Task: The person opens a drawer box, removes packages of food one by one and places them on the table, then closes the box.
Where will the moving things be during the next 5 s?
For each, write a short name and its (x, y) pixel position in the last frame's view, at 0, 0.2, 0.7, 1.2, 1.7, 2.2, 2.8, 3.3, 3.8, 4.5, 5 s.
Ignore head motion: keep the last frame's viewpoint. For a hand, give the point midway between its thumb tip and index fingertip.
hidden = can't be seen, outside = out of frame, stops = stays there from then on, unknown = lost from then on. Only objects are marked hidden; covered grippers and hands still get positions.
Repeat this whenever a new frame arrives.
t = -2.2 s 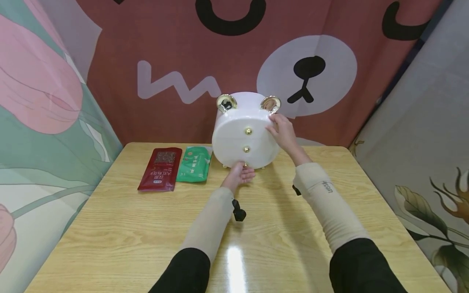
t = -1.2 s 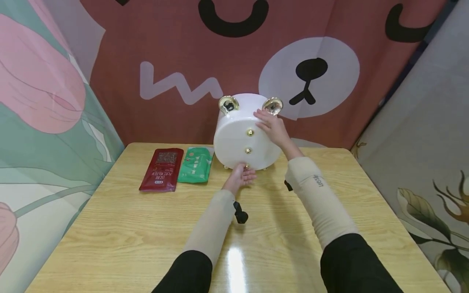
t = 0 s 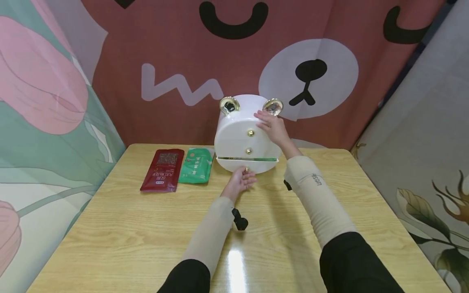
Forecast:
white drawer with gold knob: (247, 164) (247, 165) (247, 168) (248, 170) (248, 172) (248, 174) (247, 176) (247, 177) stops
left hand: (251, 169) (252, 171) (251, 176) (251, 178) (251, 181) (250, 184) (249, 186) (249, 188) (251, 191) stops

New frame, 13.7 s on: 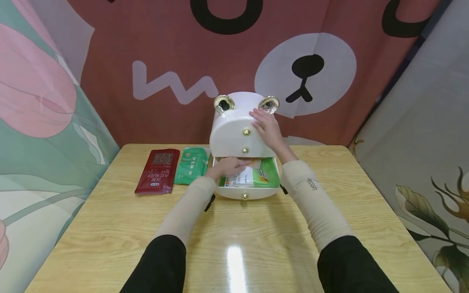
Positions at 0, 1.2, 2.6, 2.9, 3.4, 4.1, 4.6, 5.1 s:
green and white corn starch bag: (248, 174) (248, 175) (248, 173) (248, 172) (248, 173) (245, 174) (241, 177) (236, 179)
left hand: (252, 165) (248, 165) (248, 161) (248, 160) (246, 161) (243, 161) (237, 163) (234, 165)

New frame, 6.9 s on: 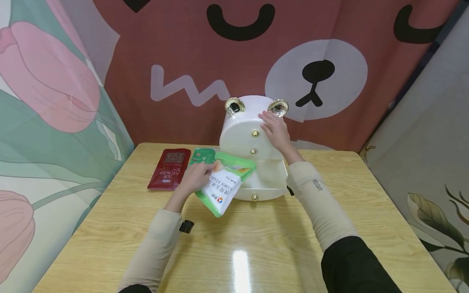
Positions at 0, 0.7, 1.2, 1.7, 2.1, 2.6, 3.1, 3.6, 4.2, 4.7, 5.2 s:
green and white corn starch bag: (222, 181) (208, 192) (203, 199) (197, 205) (194, 211) (192, 215) (189, 216) (183, 218) stops
left hand: (216, 168) (200, 178) (193, 186) (185, 192) (182, 197) (180, 200) (177, 203) (171, 207) (177, 205) (184, 211) (186, 214)

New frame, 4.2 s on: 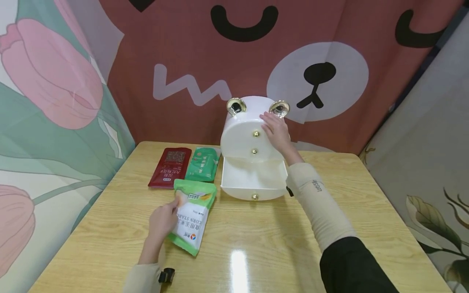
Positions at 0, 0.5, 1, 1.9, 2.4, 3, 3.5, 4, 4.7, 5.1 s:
left hand: (178, 204) (185, 209) (186, 213) (183, 209) (185, 204) (195, 197) (207, 194) (221, 198) (247, 204) (254, 202)

